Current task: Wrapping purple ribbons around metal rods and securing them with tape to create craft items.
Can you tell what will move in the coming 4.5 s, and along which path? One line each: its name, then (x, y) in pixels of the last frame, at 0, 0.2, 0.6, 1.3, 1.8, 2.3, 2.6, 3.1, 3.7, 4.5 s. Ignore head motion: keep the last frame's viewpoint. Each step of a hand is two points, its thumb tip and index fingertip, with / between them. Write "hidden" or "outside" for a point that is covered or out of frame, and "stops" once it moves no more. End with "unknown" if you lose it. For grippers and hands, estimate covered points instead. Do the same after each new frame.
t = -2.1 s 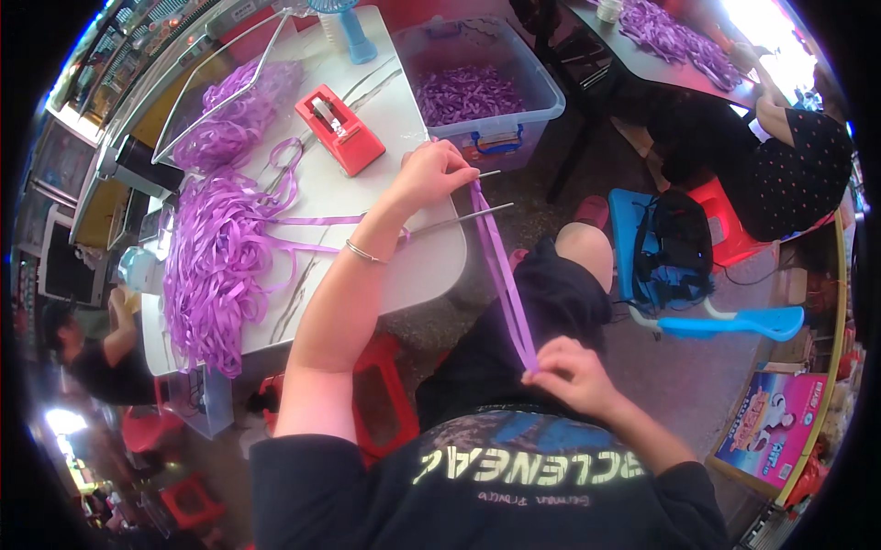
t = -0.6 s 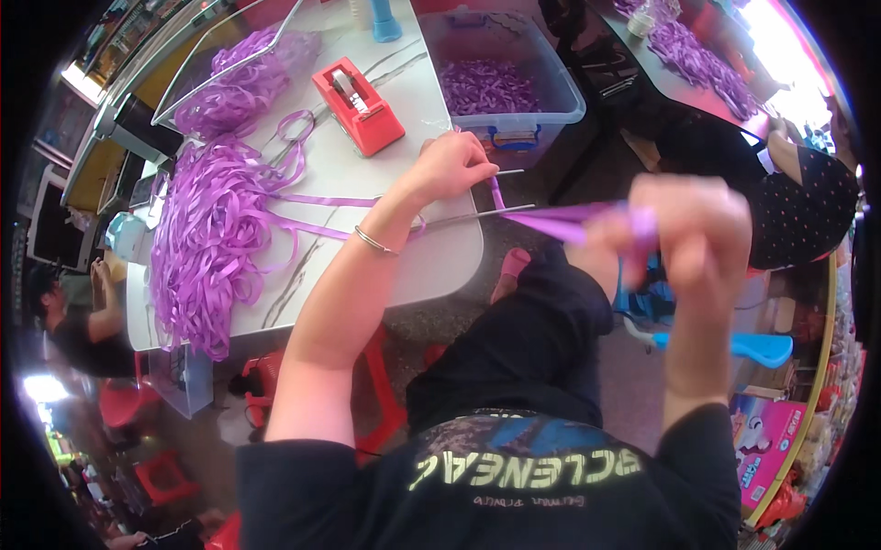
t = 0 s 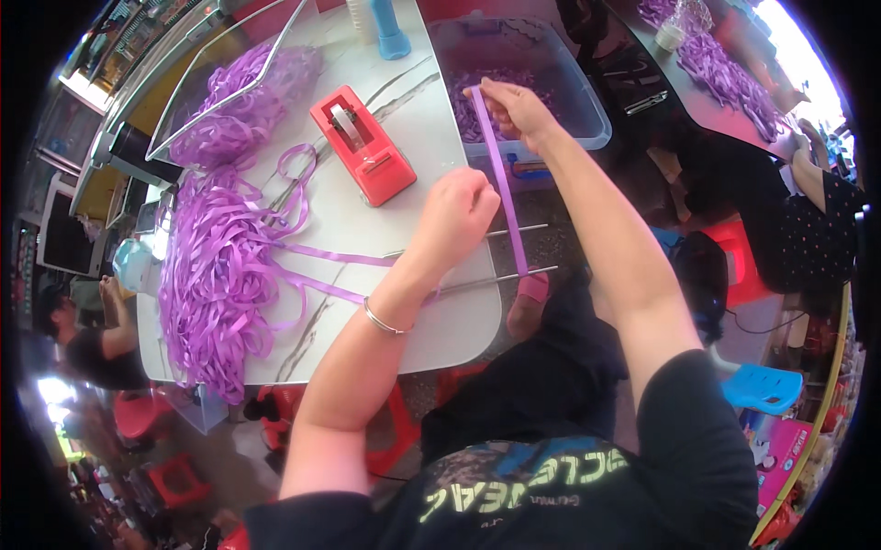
purple ribbon loop: (501, 179) (508, 204) (520, 249) (518, 293) (535, 305) (519, 214) (517, 228) (519, 248) (518, 247) (523, 261)
left hand: (498, 200)/(489, 200) (509, 200)/(502, 202) (511, 226)/(508, 221) (509, 223)/(503, 218) (509, 223)/(503, 216) (504, 197)/(497, 202) (504, 196)/(495, 202) (513, 223)/(506, 218) (495, 261)/(522, 267) (513, 316)/(530, 287)
right hand: (485, 84)/(468, 93) (489, 121)/(482, 135) (489, 211)/(484, 225) (537, 359)/(523, 361) (568, 397)/(552, 378) (527, 151)/(514, 162) (512, 176)/(504, 183) (519, 272)/(514, 272) (522, 275)/(519, 283) (430, 123)/(425, 127)

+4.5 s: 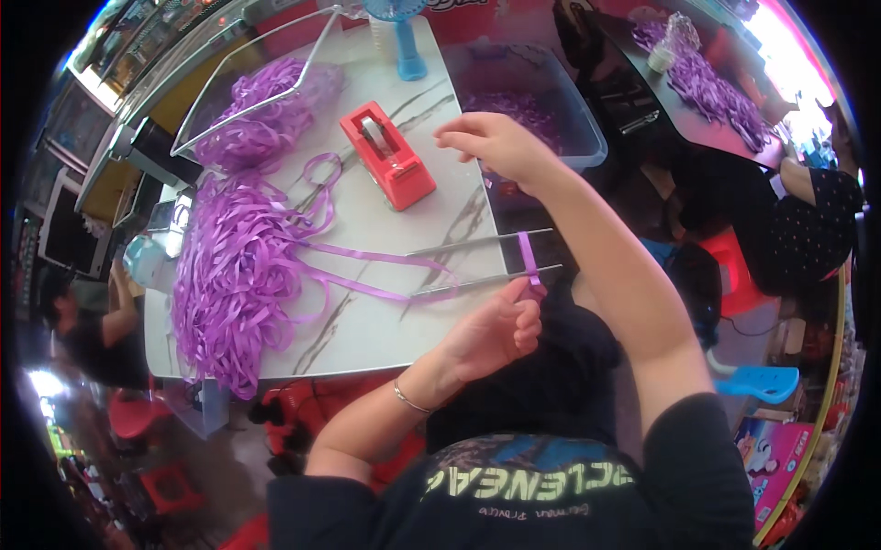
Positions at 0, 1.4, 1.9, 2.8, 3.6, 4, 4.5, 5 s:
purple ribbon loop: (529, 260) (526, 261) (530, 273) (525, 259) (527, 259) (526, 260) (527, 258) (523, 241)
right hand: (448, 138)/(442, 143) (498, 233)/(504, 234) (526, 257)/(536, 246) (520, 246)/(496, 253) (537, 238)/(530, 254) (524, 255)/(520, 264) (520, 252)/(509, 264) (519, 251)/(532, 257)

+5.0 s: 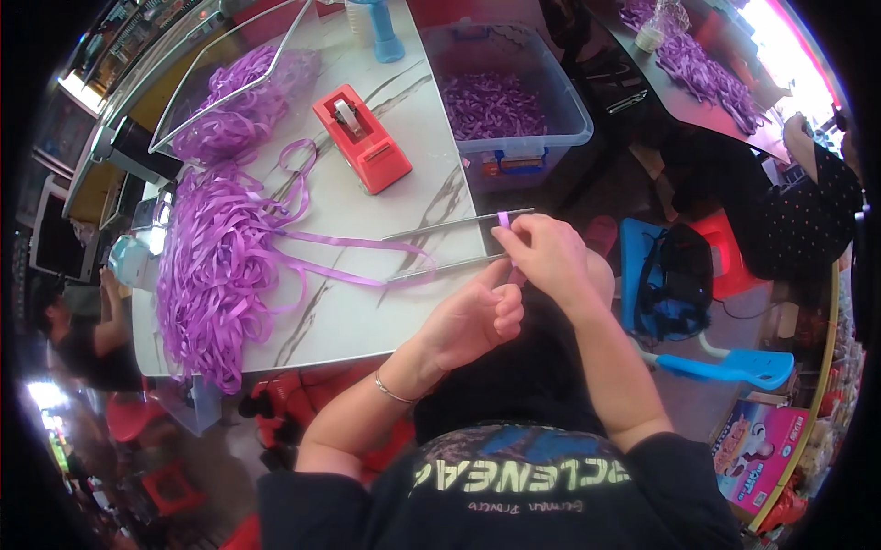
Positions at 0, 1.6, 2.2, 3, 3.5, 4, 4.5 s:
purple ribbon loop: (504, 221) (636, 230) (561, 230) hidden hidden hidden hidden
purple ribbon loop: (347, 242) (352, 211) (421, 240) (539, 292) (561, 263) (557, 265) (564, 261)
left hand: (501, 296)/(525, 255) (301, 192)/(303, 191) (559, 467)/(582, 453) (524, 263)/(512, 247) (539, 272)/(552, 262) (541, 258)/(559, 267) (566, 255)/(571, 261)
right hand: (500, 232)/(516, 239) (637, 225)/(626, 220) (566, 240)/(561, 233) (551, 280)/(529, 241) (585, 248)/(579, 231) stops

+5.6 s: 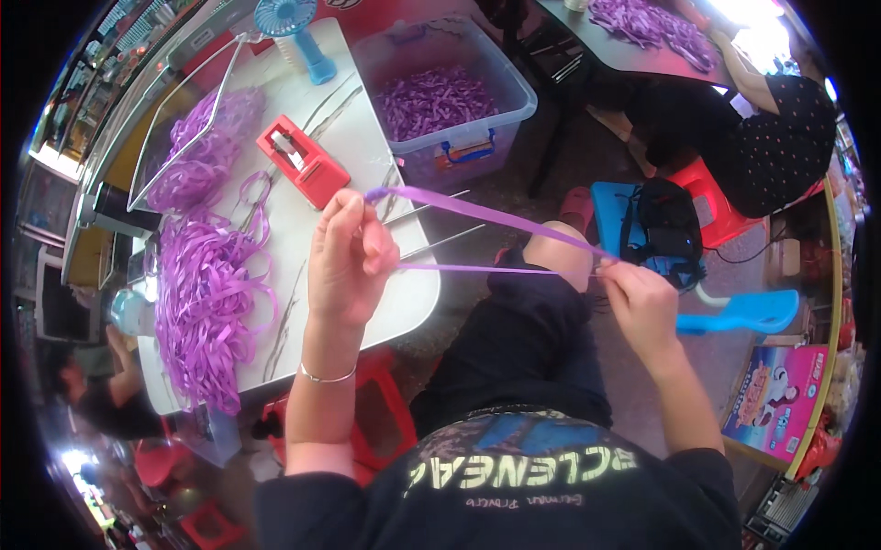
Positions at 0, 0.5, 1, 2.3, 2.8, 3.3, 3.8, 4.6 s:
purple ribbon loop: (489, 236) (550, 268) (567, 265) (513, 289) (490, 249) (475, 182) (457, 211) (475, 268)
left hand: (350, 199)/(359, 213) (433, 264)/(434, 279) (452, 290)/(447, 296) (439, 287)/(447, 292) (465, 182)/(472, 197) (421, 159)/(426, 161) (443, 193)/(442, 191) (446, 199)/(439, 198)
right hand: (608, 282)/(608, 274) (651, 258)/(668, 221) (639, 271)/(672, 233) (494, 276)/(494, 302) (512, 194)/(503, 200) (485, 182)/(476, 189) (467, 221)/(459, 226) (502, 335)/(497, 331)

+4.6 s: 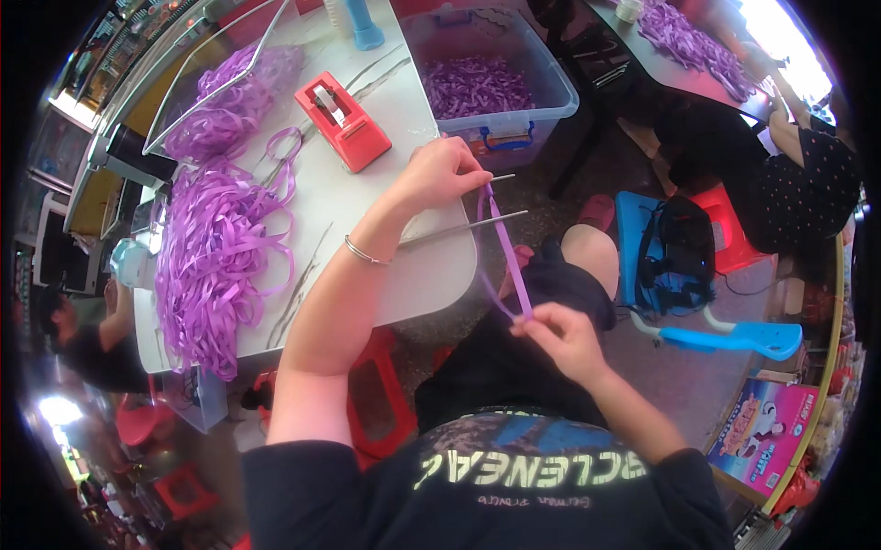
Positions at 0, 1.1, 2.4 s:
purple ribbon loop: (507, 254) (524, 301) (488, 200)
right hand: (527, 327)/(520, 322) (555, 428)/(544, 421) (463, 132)/(454, 146)

